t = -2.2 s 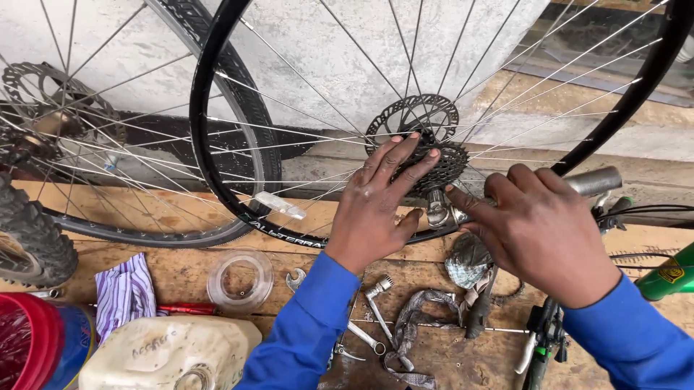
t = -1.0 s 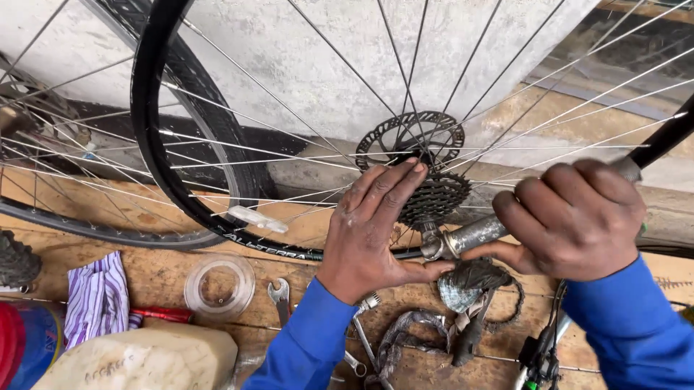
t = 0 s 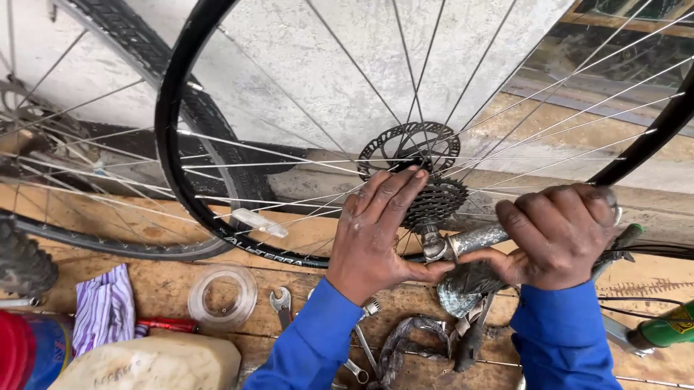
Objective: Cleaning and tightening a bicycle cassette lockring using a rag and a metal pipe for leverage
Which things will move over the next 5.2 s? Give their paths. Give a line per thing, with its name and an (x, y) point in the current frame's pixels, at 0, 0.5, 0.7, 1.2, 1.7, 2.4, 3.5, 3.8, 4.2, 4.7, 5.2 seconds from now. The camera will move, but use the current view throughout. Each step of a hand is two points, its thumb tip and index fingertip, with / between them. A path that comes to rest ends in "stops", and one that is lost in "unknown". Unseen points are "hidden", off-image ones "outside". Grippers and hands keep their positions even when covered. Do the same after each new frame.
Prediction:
metal pipe: (526, 230) (529, 227) (535, 229) (548, 239) stops
dirty grey rag: (403, 336) (403, 336) (403, 336) (403, 336) (410, 339) (395, 330) (369, 326) (372, 339) (370, 333) (400, 337) (425, 341)
metal socket wrench: (436, 246) (444, 245) (447, 246) (450, 254) stops
left hand: (450, 275)/(421, 176) (455, 268)/(434, 175) (459, 267)/(436, 175) (396, 315)/(365, 271) (391, 358)/(391, 329) (403, 337)/(371, 306) (362, 299)/(384, 324) (349, 304)/(379, 316) (358, 301)/(367, 338) (355, 316)/(417, 315) outside/(443, 343)
right hand: (460, 263)/(505, 213) (467, 261)/(507, 217) (467, 264)/(503, 215) (468, 345)/(477, 320) (425, 344)/(431, 347) (407, 347)/(409, 312) outside/(368, 336) outside/(397, 323) outside/(373, 352) (386, 384)/(381, 341) (426, 287)/(412, 324)

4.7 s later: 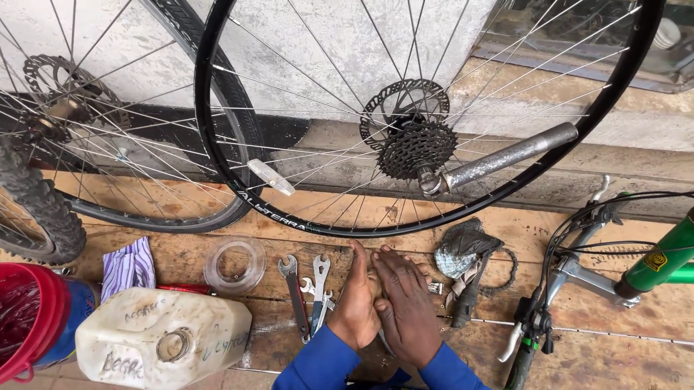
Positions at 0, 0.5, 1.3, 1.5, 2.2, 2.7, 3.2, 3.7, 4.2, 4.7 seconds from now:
dirty grey rag: (393, 268) (417, 278) (422, 286) (416, 275) (357, 261) (374, 264) (372, 279) (399, 251) (448, 261) (444, 192)
left hand: (353, 246)/(410, 253) (421, 296)/(432, 271) (411, 297)/(432, 301) (397, 279)/(414, 280) (331, 230)/(345, 259) (364, 226)/(377, 256) (374, 235)/(394, 259) (403, 257)/(425, 257) (396, 280)/(415, 301) (381, 281)/(394, 289)
right hand: (379, 298)/(376, 269) (417, 230)/(406, 263) (428, 245)/(411, 279) (441, 245)/(409, 254) (373, 318)/(349, 268) (371, 283)/(379, 254) (372, 280)/(371, 268) (417, 250)/(401, 240) (452, 232)/(446, 257) (450, 165)/(459, 168)

